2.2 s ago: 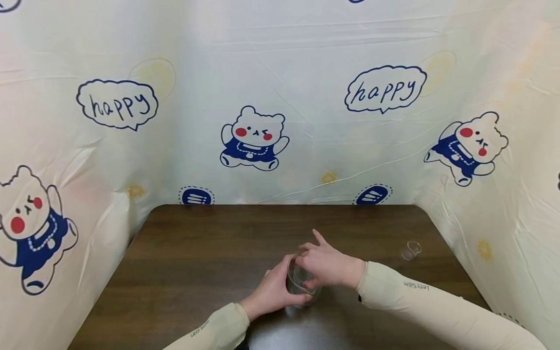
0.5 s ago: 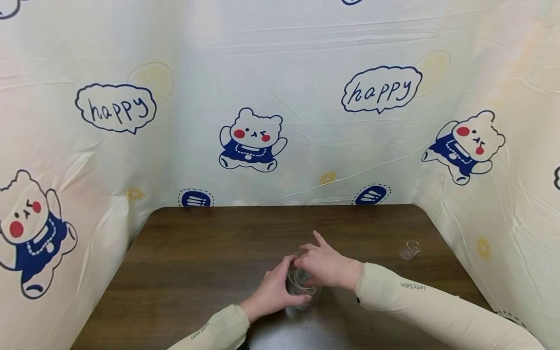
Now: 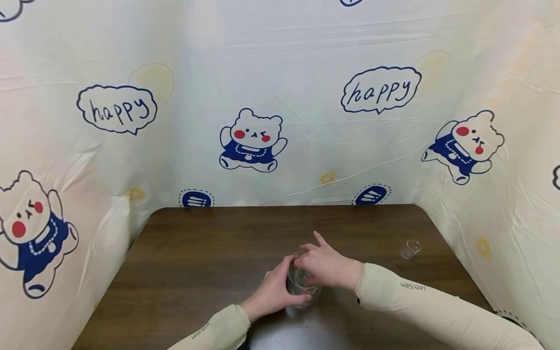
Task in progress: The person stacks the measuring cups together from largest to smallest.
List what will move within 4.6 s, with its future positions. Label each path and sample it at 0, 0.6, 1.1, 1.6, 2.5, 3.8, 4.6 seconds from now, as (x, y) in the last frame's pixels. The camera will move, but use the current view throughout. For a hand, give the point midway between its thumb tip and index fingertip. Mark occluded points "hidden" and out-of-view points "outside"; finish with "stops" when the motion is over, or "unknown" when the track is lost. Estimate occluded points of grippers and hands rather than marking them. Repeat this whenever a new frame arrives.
right hand: (295, 279) (295, 279) (296, 280) (295, 277) (305, 264) (356, 252) (393, 251)

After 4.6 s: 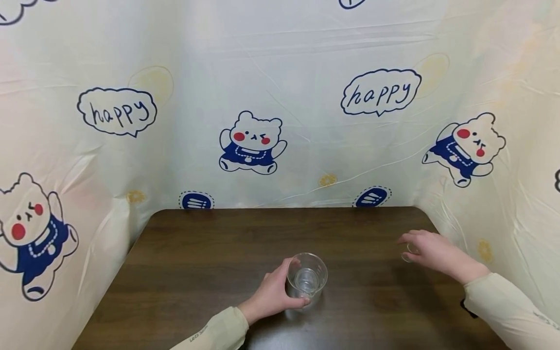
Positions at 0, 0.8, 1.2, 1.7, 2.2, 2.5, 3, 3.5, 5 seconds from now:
smallest clear measuring cup: (411, 253) (412, 253) (411, 251) (411, 252) (413, 252) (414, 254) (408, 254) (403, 254) (383, 250)
right hand: (393, 254) (405, 256) (404, 253) (407, 251) (408, 252) (408, 255) (403, 255) (395, 256) (376, 253)

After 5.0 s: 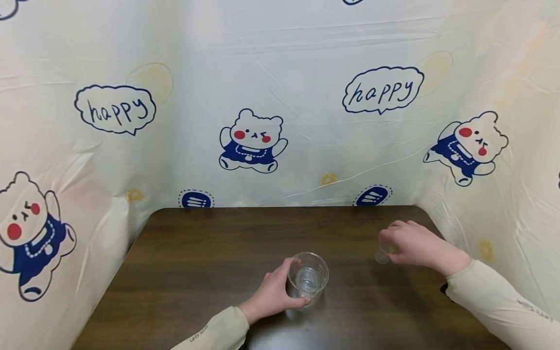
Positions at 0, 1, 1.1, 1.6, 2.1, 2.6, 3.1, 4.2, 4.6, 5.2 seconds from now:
smallest clear measuring cup: (385, 250) (365, 251) (362, 251) (348, 252) (333, 253) (323, 256) (316, 261) (307, 272) (305, 276) (305, 278)
right hand: (377, 252) (358, 251) (356, 251) (341, 251) (326, 252) (315, 256) (309, 263) (300, 273) stops

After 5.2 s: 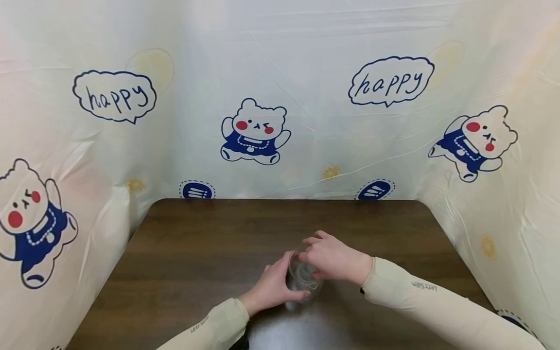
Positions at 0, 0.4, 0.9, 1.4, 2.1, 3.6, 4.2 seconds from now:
right hand: (300, 269) (300, 269) (299, 270) (298, 270) (298, 264) (340, 243) (347, 247)

